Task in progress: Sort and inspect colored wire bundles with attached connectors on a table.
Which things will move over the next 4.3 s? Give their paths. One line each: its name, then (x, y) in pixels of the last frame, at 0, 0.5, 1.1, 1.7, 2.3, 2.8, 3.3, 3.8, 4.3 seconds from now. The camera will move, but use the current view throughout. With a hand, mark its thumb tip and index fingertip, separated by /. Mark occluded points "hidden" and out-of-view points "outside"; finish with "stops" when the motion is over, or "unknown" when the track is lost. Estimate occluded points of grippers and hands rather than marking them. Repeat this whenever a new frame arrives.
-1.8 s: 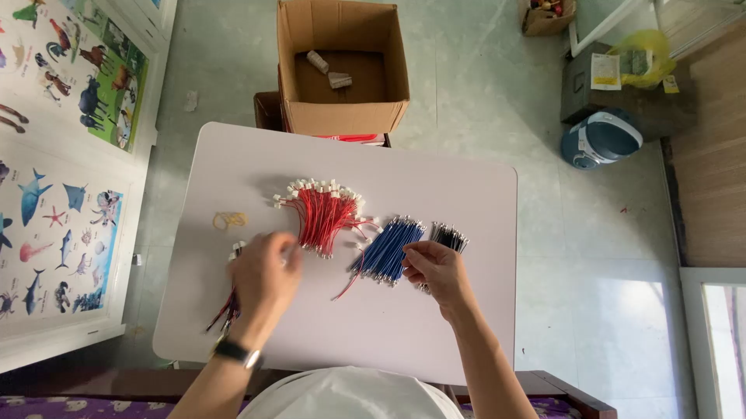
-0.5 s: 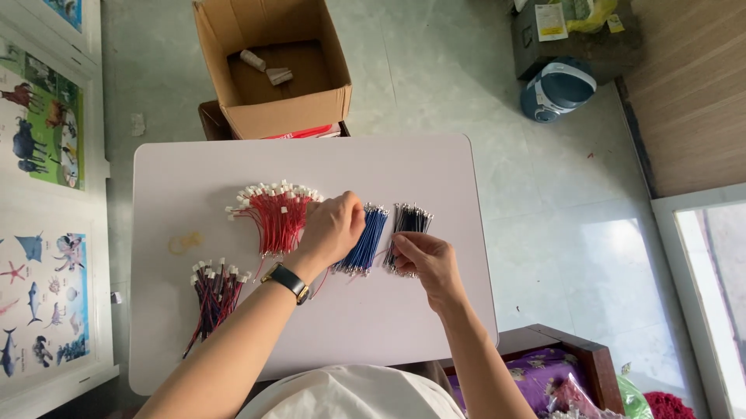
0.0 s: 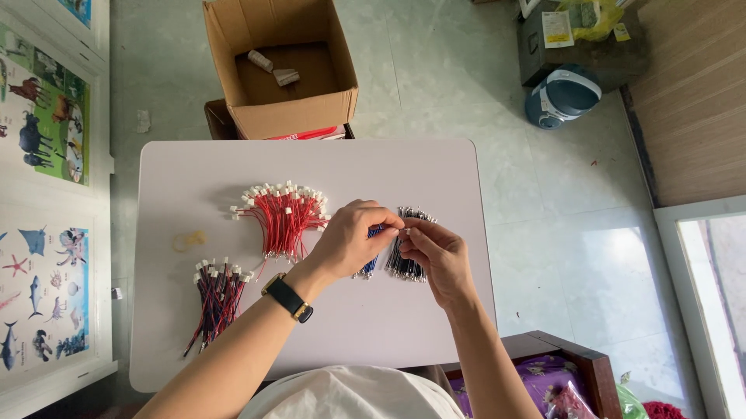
red wire with white connector: (403, 230) (405, 228) (407, 239) (404, 274) (427, 233) (419, 232) (362, 255) (218, 319) hidden
red wire with white connector: hidden hidden hidden hidden hidden hidden (327, 209) (316, 215) (345, 200)
left hand: (393, 231)/(397, 229) (396, 235)/(406, 211) (401, 242)/(414, 218) (400, 229)/(394, 230) (417, 234)/(417, 236) (414, 228)/(410, 234) (362, 255)/(354, 259) (216, 281)/(200, 281) (350, 221)/(347, 232)
right hand: (412, 230)/(407, 222) (421, 229)/(413, 222) (418, 238)/(410, 231) (441, 264)/(432, 262) (439, 236)/(432, 227) (430, 231)/(421, 223) (370, 254)/(364, 250) (317, 249)/(333, 246) (337, 250)/(344, 245)

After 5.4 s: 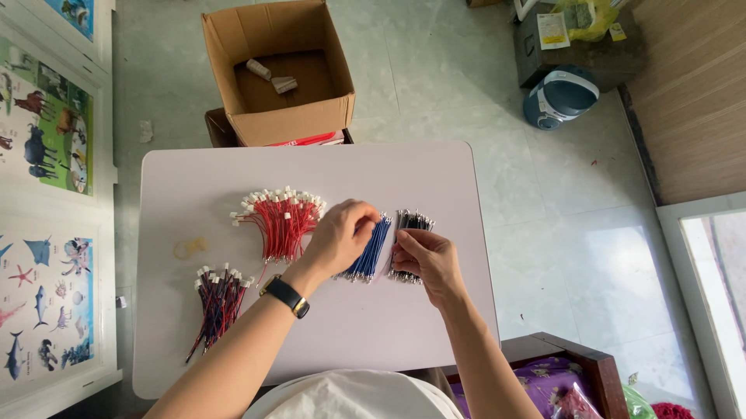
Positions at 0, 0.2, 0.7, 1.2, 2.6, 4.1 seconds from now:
red wire with white connector: (390, 254) (388, 230) (392, 236) (389, 235) (418, 252) (409, 225)
left hand: (370, 224)/(377, 222) (383, 236)/(392, 223) (388, 241)/(383, 246) (379, 238)/(375, 243) (403, 257)/(392, 259) (397, 225)/(393, 229)
right hand: (402, 235)/(400, 236) (395, 231)/(391, 230) (407, 228)/(401, 224) (403, 231)/(398, 226) (436, 244)/(432, 243) (425, 220)/(416, 216)

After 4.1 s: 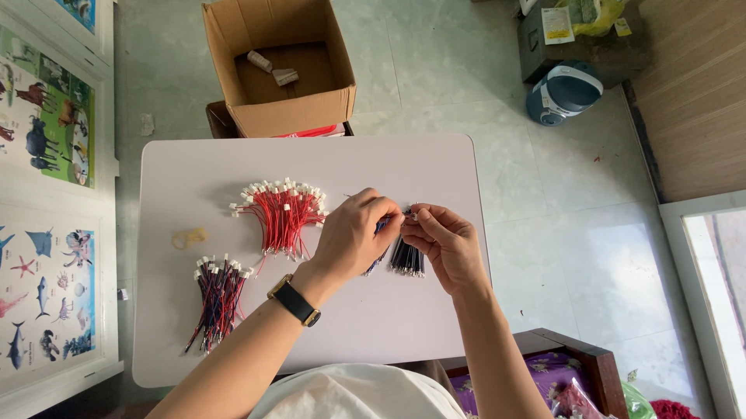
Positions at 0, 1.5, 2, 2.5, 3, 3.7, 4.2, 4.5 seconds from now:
red wire with white connector: hidden (294, 242) (369, 238) (390, 239) (368, 198) (372, 205) (416, 223) (440, 251)
blue wire: hidden hidden hidden (364, 222) (385, 227) (392, 225) (429, 234) (434, 270)
left hand: (397, 216)/(394, 221) (288, 223)/(281, 224) (363, 248)/(362, 245) (356, 221)/(355, 221) (383, 224)/(384, 229) (385, 225)/(381, 233) (394, 220)/(392, 225) (403, 231)/(394, 225)
right hand: (426, 212)/(417, 209) (363, 230)/(358, 227) (373, 235)/(374, 233) (399, 238)/(397, 231) (403, 227)/(401, 216) (406, 222)/(399, 215) (444, 234)/(440, 227) (474, 251)/(464, 248)

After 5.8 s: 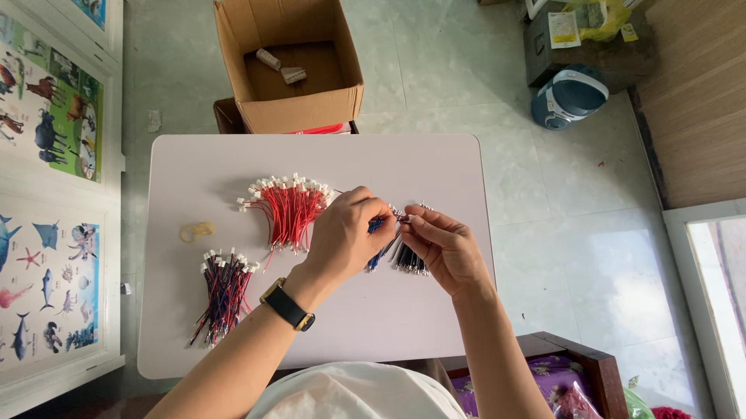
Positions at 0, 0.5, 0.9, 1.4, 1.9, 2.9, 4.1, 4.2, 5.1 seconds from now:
red wire with white connector: (402, 218) (396, 222) (328, 235) hidden hidden hidden hidden hidden hidden
red wire with white connector: hidden hidden hidden (303, 216) (362, 218) (432, 237) (410, 222) (405, 221) (402, 217)
black wire: hidden hidden hidden hidden hidden (410, 223) (399, 213) stops
left hand: (389, 219)/(385, 226) (387, 218)/(385, 226) (322, 245)/(321, 244) (313, 219)/(303, 215) (353, 228)/(346, 234) (401, 222)/(398, 224) (402, 224)/(396, 226) (400, 222)/(395, 226) (394, 220)/(392, 222)
right hand: (419, 218)/(413, 208) (410, 220)/(404, 211) (364, 237)/(362, 224) (388, 221)/(383, 215) (375, 219)/(370, 211) (438, 242)/(435, 242) (427, 227)/(424, 216) (426, 227)/(423, 216) (422, 224)/(419, 211)

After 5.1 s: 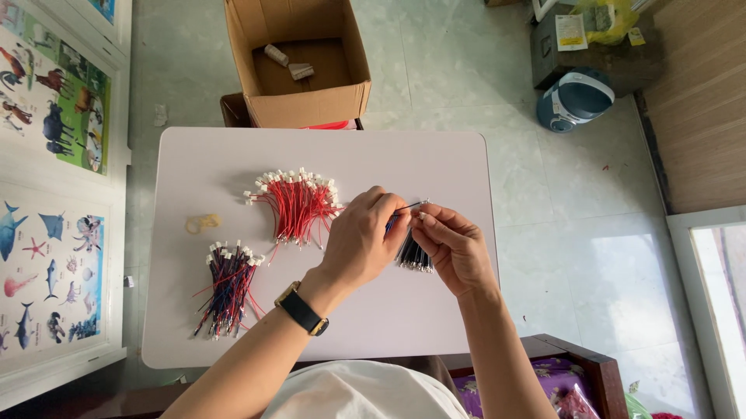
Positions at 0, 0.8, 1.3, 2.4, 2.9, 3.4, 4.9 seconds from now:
red wire with white connector: (411, 212) (403, 221) (399, 217) (350, 225) (215, 311) hidden hidden
red wire with white connector: hidden hidden hidden hidden (329, 217) (335, 194) (438, 242)
black wire: (407, 207) (394, 219) (394, 217) hidden hidden hidden hidden
left hand: (405, 214)/(402, 217) (393, 224)/(394, 227) (385, 218)/(381, 229) (367, 239)/(357, 221) (215, 285)/(200, 277) (317, 236)/(316, 235) (419, 213)/(412, 215)
right hand: (430, 220)/(428, 207) (416, 222)/(415, 211) (413, 221)/(412, 208) (374, 234)/(372, 225) (339, 229)/(345, 223) (359, 192)/(357, 184) (458, 229)/(456, 234)

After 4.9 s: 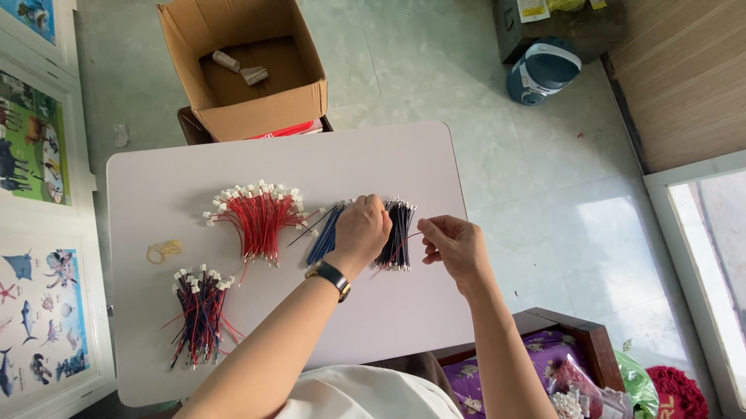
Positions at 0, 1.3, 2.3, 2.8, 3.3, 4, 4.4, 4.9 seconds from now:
red wire with white connector: (402, 241) (369, 247) (364, 256) (376, 217) (372, 220) (363, 232) (349, 252) (362, 230)
blue wire: (312, 227) (294, 243) (289, 242) (282, 242) (281, 245) hidden hidden hidden
left hand: (384, 212)/(378, 215) (371, 226)/(370, 225) (368, 229)/(366, 233) (363, 229)/(360, 238) (364, 237)/(357, 247) (362, 236)/(353, 247) (357, 234)/(348, 247) (354, 232)/(351, 240)
right hand: (420, 225)/(420, 230) (386, 210)/(382, 212) (380, 215)/(377, 216) (384, 211)/(381, 215) (389, 209)/(379, 215) (381, 211)/(373, 218) (376, 212)/(368, 216) (374, 214)/(366, 215)

